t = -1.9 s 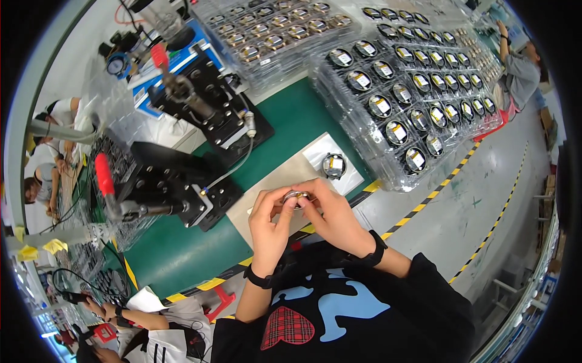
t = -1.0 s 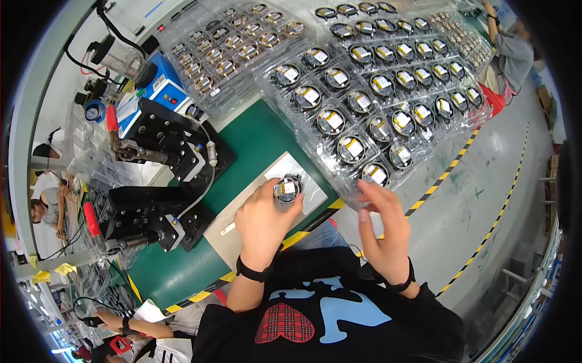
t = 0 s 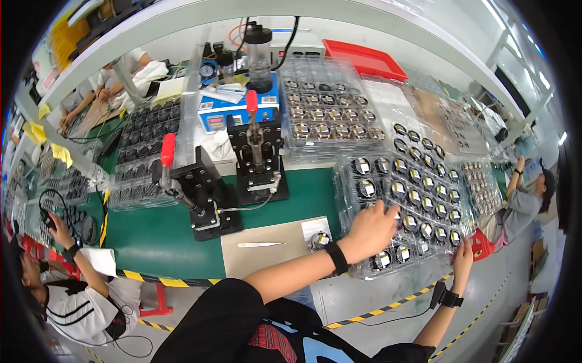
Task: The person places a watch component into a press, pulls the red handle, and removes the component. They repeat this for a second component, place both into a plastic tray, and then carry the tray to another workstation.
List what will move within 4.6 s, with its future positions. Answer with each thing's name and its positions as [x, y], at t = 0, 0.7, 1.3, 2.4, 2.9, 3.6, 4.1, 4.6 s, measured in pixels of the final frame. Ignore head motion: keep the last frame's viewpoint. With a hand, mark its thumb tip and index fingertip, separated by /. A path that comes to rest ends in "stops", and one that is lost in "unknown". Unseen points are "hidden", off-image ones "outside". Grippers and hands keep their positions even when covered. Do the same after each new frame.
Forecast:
round watch component: [393, 214] [344, 197] [312, 127] stops
clear plastic tray of watch components: [425, 192] [393, 179] [345, 129] [344, 115] stops
small stack of round watch components: [320, 241] [320, 241] [320, 241] [320, 241] [319, 242] [295, 213] stops
left hand: [393, 225]/[397, 209] [334, 200]/[343, 187] [309, 178]/[311, 163] [330, 218]/[336, 194] [313, 250]/[324, 234] [338, 267]/[341, 239] [340, 259]/[346, 248] [343, 266]/[351, 256]
right hand: [464, 244]/[464, 237] [442, 241]/[445, 229] [414, 162]/[413, 153] [410, 251]/[421, 230] [399, 278]/[402, 272] [395, 278]/[383, 270] [380, 285]/[366, 280] [397, 288]/[374, 286]

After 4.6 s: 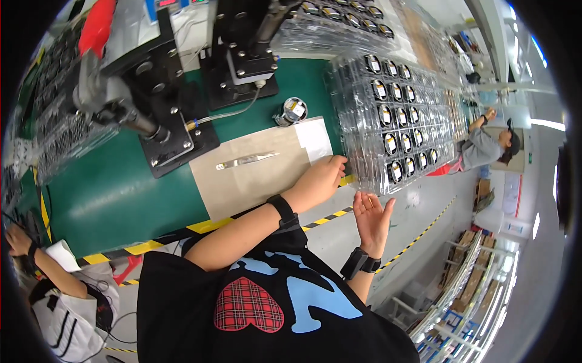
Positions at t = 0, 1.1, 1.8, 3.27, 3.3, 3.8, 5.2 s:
stack of clear plastic component trays: [396, 123] [396, 123] [392, 115] [362, 118] [364, 116] [363, 125] [371, 128]
left hand: [337, 173]/[344, 162] [341, 177]/[353, 164] [361, 186]/[376, 164] [311, 134]/[320, 137] [310, 133]/[320, 136] [321, 145]/[330, 151] [324, 138]/[329, 149]
right hand: [393, 198]/[369, 195] [417, 189]/[394, 191] [410, 187]/[388, 179] [372, 188]/[349, 188] [381, 190]/[359, 190] [388, 173]/[369, 178] [427, 142]/[411, 145]

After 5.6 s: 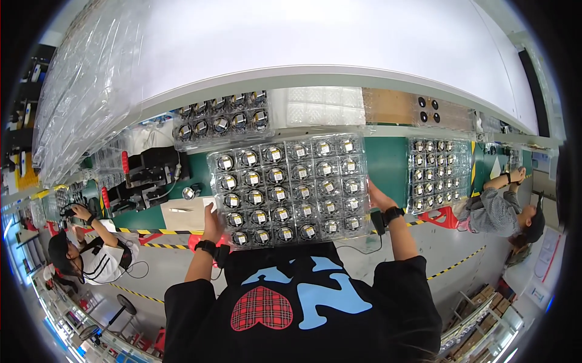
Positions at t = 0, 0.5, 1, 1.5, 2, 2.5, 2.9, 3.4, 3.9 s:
small stack of round watch components: [190, 192] [190, 192] [190, 192] [190, 192] [190, 192] [190, 192] [196, 189] [271, 223] [273, 214]
stack of clear plastic component trays: [291, 191] [292, 189] [313, 201] [361, 205] [346, 186] [346, 185] [338, 187] stops
left hand: [210, 201]/[226, 199] [211, 188]/[228, 185] [217, 198]/[238, 191] [300, 191]/[310, 195] [274, 193]/[281, 194] [193, 198]/[184, 182] [197, 197]/[201, 183] [276, 228]/[278, 214] [276, 224]/[280, 214]
right hand: [368, 177]/[361, 184] [366, 163]/[353, 165] [399, 189]/[386, 188] [461, 209]/[457, 206] [423, 185]/[423, 182] [421, 188]/[417, 185] [428, 233]/[419, 227] [339, 247]/[334, 239] [329, 220]/[326, 214]

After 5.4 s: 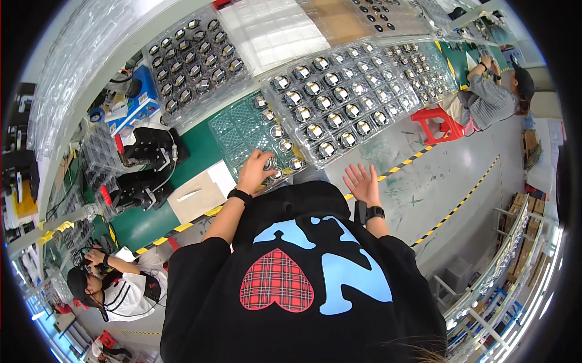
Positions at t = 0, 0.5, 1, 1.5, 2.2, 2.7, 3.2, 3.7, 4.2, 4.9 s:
small stack of round watch components: [269, 165] [255, 143] [248, 127] [241, 111] [224, 123] hidden hidden hidden hidden hidden
left hand: [275, 174]/[272, 157] [262, 154]/[257, 137] [252, 137]/[250, 120] [243, 123]/[243, 108] [226, 131]/[227, 119] [242, 128]/[248, 116] [261, 130]/[262, 132] [263, 135]/[266, 138] [267, 127]/[274, 130] [277, 134]/[271, 137]
right hand: [372, 165]/[357, 164] [388, 214]/[379, 212] [384, 221]/[376, 218] [383, 235]/[376, 232] [384, 215]/[377, 213] [389, 194]/[382, 190] [412, 104]/[414, 102] [381, 77]/[378, 81] [384, 75]/[378, 81] [393, 99]/[387, 100]

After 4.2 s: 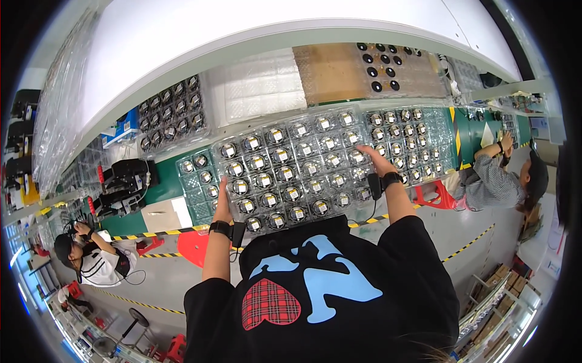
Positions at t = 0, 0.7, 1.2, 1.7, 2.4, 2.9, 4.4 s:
stack of clear plastic component trays: [296, 170] [290, 183] [234, 194] [230, 183] [244, 176] [256, 175] [243, 177]
left hand: [223, 179]/[235, 177] [223, 193]/[225, 188] [183, 207]/[191, 203] [177, 190]/[188, 187] [186, 186]/[197, 184] [199, 184]/[208, 180] [197, 184]/[198, 179]
right hand: [361, 148]/[359, 147] [365, 174]/[360, 171] [305, 169]/[303, 169] [298, 166]/[298, 166] [312, 164]/[328, 162] [328, 166]/[338, 165] [378, 208]/[375, 208]

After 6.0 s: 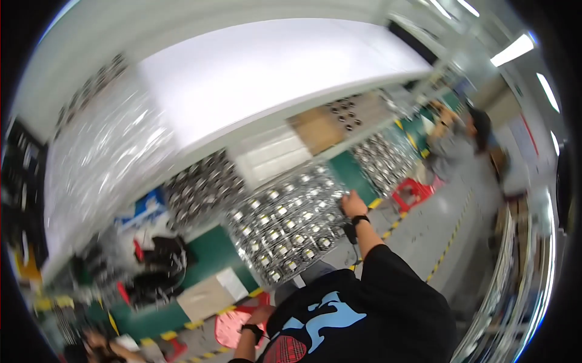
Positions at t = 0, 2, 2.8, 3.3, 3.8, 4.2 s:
left hand: [272, 312]/[273, 309] [346, 163]/[362, 160] [342, 133]/[340, 124] [346, 134]/[344, 127] [349, 135]/[347, 129] [350, 133]/[348, 125]
right hand: [344, 196]/[351, 194] [376, 218]/[366, 221] [369, 216]/[359, 220] [377, 216]/[366, 220] [379, 216]/[368, 222] [380, 213]/[367, 218]

